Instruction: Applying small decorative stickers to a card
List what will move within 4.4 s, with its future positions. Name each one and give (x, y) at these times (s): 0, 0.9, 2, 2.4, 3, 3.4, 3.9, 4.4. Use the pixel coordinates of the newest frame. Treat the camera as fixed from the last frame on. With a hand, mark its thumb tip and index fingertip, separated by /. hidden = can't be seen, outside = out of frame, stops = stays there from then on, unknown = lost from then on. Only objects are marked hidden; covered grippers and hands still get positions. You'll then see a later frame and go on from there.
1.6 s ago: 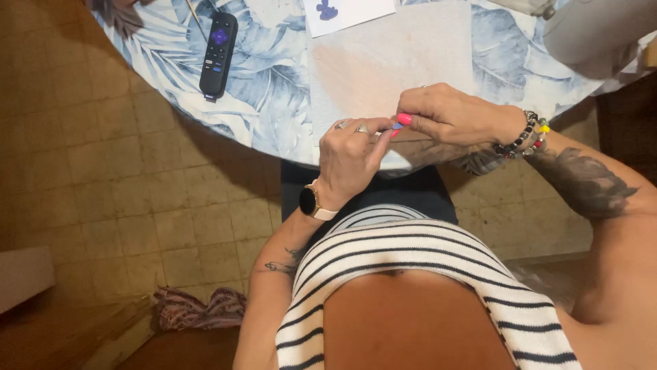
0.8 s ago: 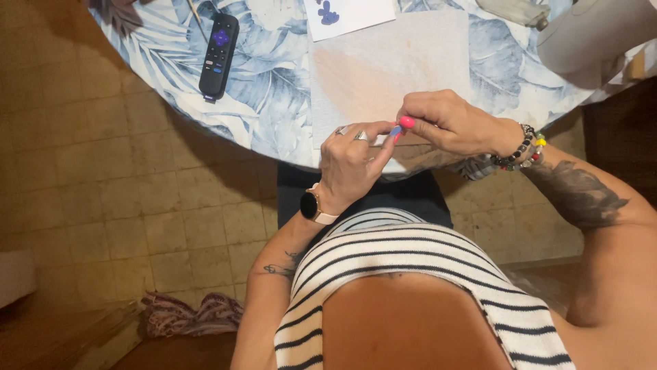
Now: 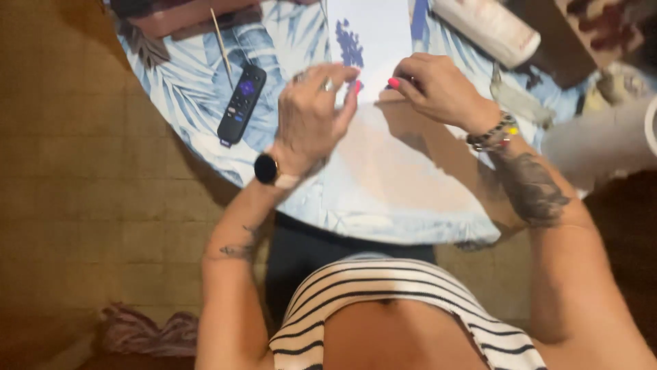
small blue petal-shaped piece: (390, 87) (362, 64) stops
left hand: (354, 84)/(356, 73) (331, 74)/(330, 62) (335, 71)/(335, 62) stops
right hand: (393, 81)/(400, 84) (372, 68)/(374, 57) (364, 69)/(371, 60) stops

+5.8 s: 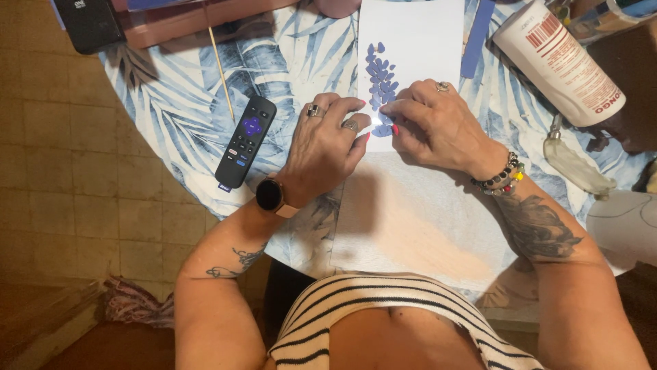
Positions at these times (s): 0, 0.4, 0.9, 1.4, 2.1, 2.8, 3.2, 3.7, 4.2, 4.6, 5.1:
left hand: (364, 133)/(367, 124) (364, 132)/(367, 123) (366, 132)/(368, 120) (364, 132)/(368, 123) (365, 133)/(370, 124) (339, 116)/(347, 96) (346, 120)/(348, 103) (340, 120)/(346, 105) (341, 122)/(345, 104) (337, 119)/(340, 107) (408, 307)/(418, 293)
right hand: (394, 128)/(389, 113) (393, 129)/(388, 114) (398, 126)/(400, 114) (397, 123)/(398, 113) (397, 123)/(397, 113) (416, 101)/(414, 96) (406, 110)/(406, 99) (381, 117)/(369, 104) (371, 112)/(366, 106) (470, 169)/(469, 162) (457, 265)/(462, 251)

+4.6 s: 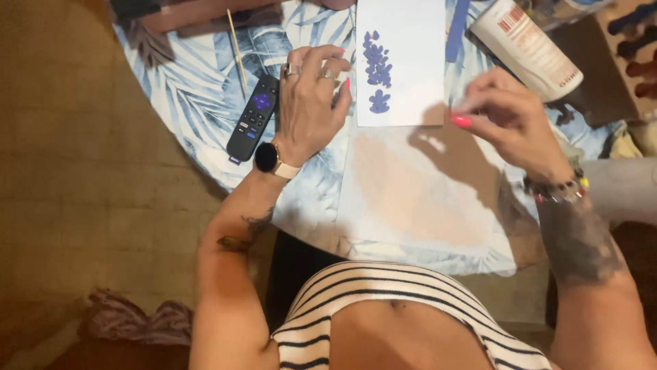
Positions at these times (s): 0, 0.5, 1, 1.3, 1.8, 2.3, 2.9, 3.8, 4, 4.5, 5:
left hand: (343, 83)/(346, 69) (412, 247)/(420, 231) (428, 264)/(438, 254) (431, 259)/(439, 251) (431, 259)/(442, 251) (431, 256)/(439, 245) (429, 260)/(436, 252) (406, 289)/(403, 256) (401, 289)/(403, 256) (402, 296)/(402, 254) (413, 288)/(410, 252)
right hand: (459, 120)/(458, 115) (452, 218)/(455, 207) (423, 233)/(432, 219) (427, 228)/(437, 217) (438, 231)/(434, 232) (434, 234)/(421, 236) (430, 242)/(414, 248) (388, 179)/(409, 183) (382, 188)/(405, 196) (373, 170)/(392, 181) (479, 239)/(485, 236)

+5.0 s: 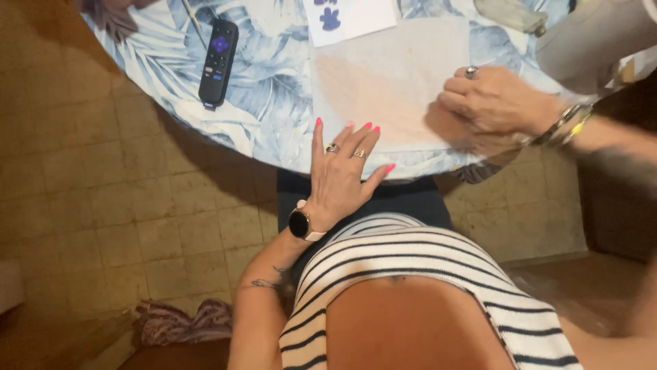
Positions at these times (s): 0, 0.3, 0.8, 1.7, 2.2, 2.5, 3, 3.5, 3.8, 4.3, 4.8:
small blue petal-shaped piece: hidden hidden (399, 122) hidden hidden hidden hidden hidden (384, 129) hidden hidden
left hand: (392, 167)/(379, 132) (389, 131)/(398, 105) (391, 132)/(398, 115) (391, 136)/(389, 123) (385, 163)/(373, 136) (386, 145)/(383, 120) (386, 134)/(391, 122) (382, 135)/(383, 128) (380, 135)/(381, 128) (365, 165)/(362, 152) (360, 176)/(358, 159)
right hand: (450, 111)/(457, 110) (399, 118)/(395, 133) (402, 109)/(399, 131) (393, 117)/(396, 131) (366, 99)/(382, 98) (427, 119)/(432, 117) (395, 124)/(397, 136) (391, 122)/(393, 138) (389, 123)/(395, 145) (368, 124)/(375, 125) (354, 147)/(363, 142)

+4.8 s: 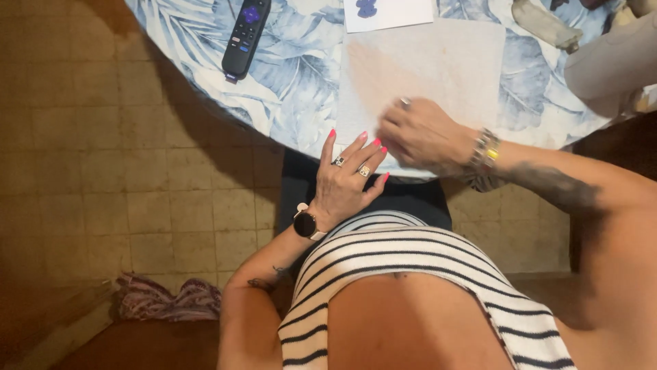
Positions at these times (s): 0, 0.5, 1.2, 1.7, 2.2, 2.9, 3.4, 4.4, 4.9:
small blue petal-shaped piece: hidden hidden hidden (398, 117) (408, 108) (412, 121) (412, 120) (412, 117) hidden
left hand: (384, 170)/(385, 153) (381, 175)/(385, 153) (383, 173)/(384, 149) (396, 128)/(393, 100) (398, 126)/(401, 108) (403, 121)/(406, 120) (406, 118)/(407, 110) (407, 123)/(412, 111) (390, 167)/(380, 136)
right hand: (380, 140)/(390, 137) (347, 98)/(368, 106) (383, 125)/(376, 113) (395, 121)/(411, 104) (408, 112)/(416, 107) (408, 123)/(422, 102) (413, 108)/(408, 123) (413, 110)/(408, 136) (402, 127)/(412, 128)

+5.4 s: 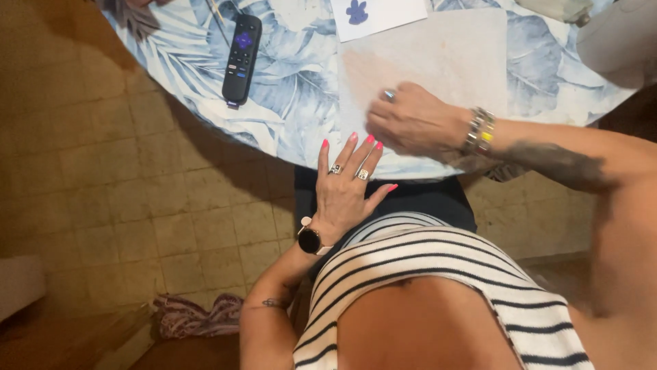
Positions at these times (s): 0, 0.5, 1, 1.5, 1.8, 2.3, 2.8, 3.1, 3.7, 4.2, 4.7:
left hand: (396, 184)/(382, 148) (397, 186)/(382, 149) (398, 151)/(396, 125) (398, 147)/(399, 130) (397, 148)/(400, 134) (383, 173)/(377, 155) (392, 183)/(379, 153) (387, 164)/(381, 137) (394, 141)/(399, 119) (391, 151)/(393, 117) (388, 179)/(376, 155)
right hand: (371, 132)/(380, 127) (360, 117)/(367, 108) (401, 133)/(405, 152) (401, 130)/(401, 156) (399, 134)/(399, 154) (360, 110)/(378, 111) (396, 148)/(393, 141) (418, 119)/(421, 117) (405, 125)/(401, 141) (395, 132)/(393, 146) (383, 148)/(387, 138)

